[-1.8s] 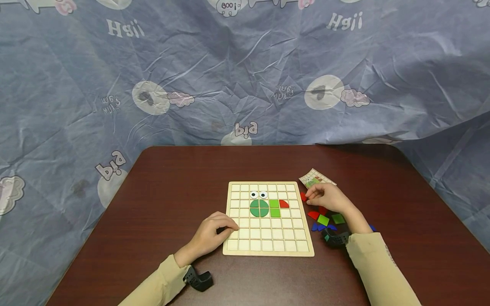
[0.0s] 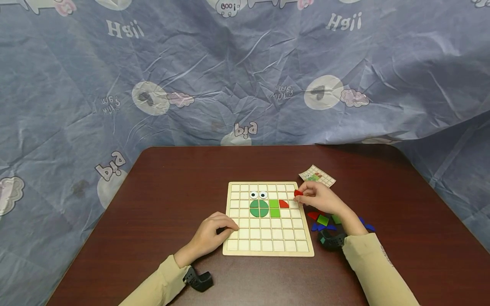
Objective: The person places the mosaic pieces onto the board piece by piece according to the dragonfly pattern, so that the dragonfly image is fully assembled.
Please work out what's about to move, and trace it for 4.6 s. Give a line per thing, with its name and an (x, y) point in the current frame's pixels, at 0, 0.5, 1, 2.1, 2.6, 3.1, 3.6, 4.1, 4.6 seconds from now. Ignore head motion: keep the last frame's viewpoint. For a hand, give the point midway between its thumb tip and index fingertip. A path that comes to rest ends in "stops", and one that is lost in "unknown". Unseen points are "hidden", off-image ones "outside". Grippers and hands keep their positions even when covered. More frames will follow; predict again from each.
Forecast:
red quarter-circle mosaic piece: (298, 194) (291, 196) (290, 203) (287, 211) stops
right hand: (303, 198) (298, 199) (297, 202) (296, 209) (296, 210) stops

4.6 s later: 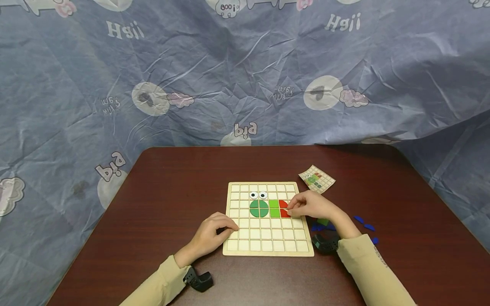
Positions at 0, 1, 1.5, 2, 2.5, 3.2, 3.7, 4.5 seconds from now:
light green square mosaic piece: (337, 220) (337, 220) (337, 220) (337, 218) (338, 215) (322, 198) (293, 191) (253, 197)
right hand: (294, 213) (329, 202) (337, 212) (340, 217) (340, 215) (323, 198) (296, 192) (254, 193)

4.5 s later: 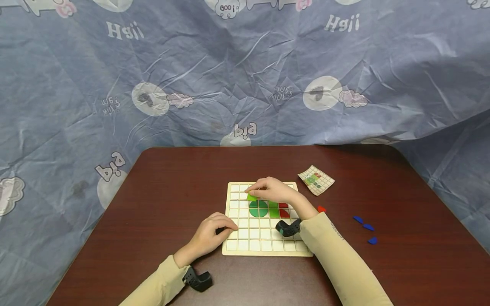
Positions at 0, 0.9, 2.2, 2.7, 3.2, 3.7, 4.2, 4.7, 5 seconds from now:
light green square mosaic piece: (253, 197) (244, 204) stops
right hand: (254, 193) (246, 199) (263, 195) (295, 195) (315, 201) (325, 209) stops

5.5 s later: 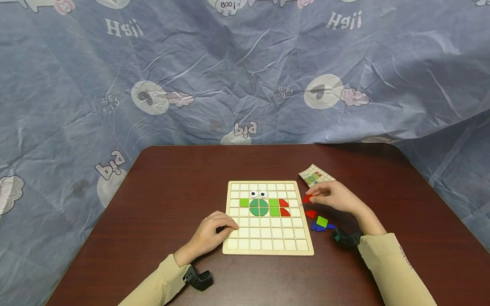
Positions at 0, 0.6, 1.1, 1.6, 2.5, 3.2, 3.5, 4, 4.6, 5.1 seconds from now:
red quarter-circle mosaic piece: (307, 200) (271, 192) (242, 197) (235, 200) stops
right hand: (314, 199) (278, 190) (249, 194) (241, 197) (241, 200) (271, 197) (291, 199) (311, 208) (316, 214) (317, 214)

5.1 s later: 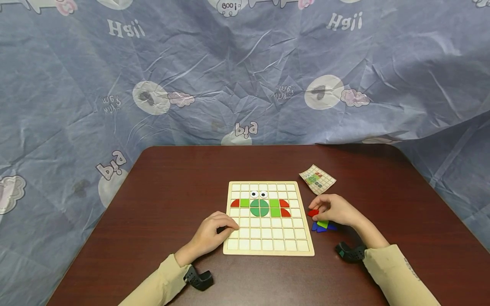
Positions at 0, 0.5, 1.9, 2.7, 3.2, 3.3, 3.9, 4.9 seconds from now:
red quarter-circle mosaic piece: (313, 212) (304, 207) (237, 207) (234, 213) stops
right hand: (317, 214) (310, 205) (243, 204) (240, 209) (240, 209) (241, 208) (267, 200) (315, 208)

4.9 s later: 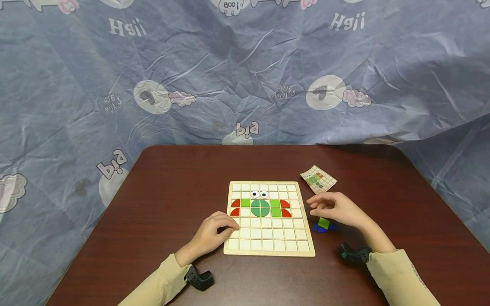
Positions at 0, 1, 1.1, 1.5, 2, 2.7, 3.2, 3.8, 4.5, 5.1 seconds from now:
light green square mosaic piece: (324, 223) (324, 222) (323, 222) (324, 219) (325, 219) (306, 208) (273, 205) (247, 209) stops
right hand: (316, 208) (327, 220) (327, 220) (329, 219) (328, 220) (313, 206) (279, 203) (254, 205) (251, 209) (260, 207)

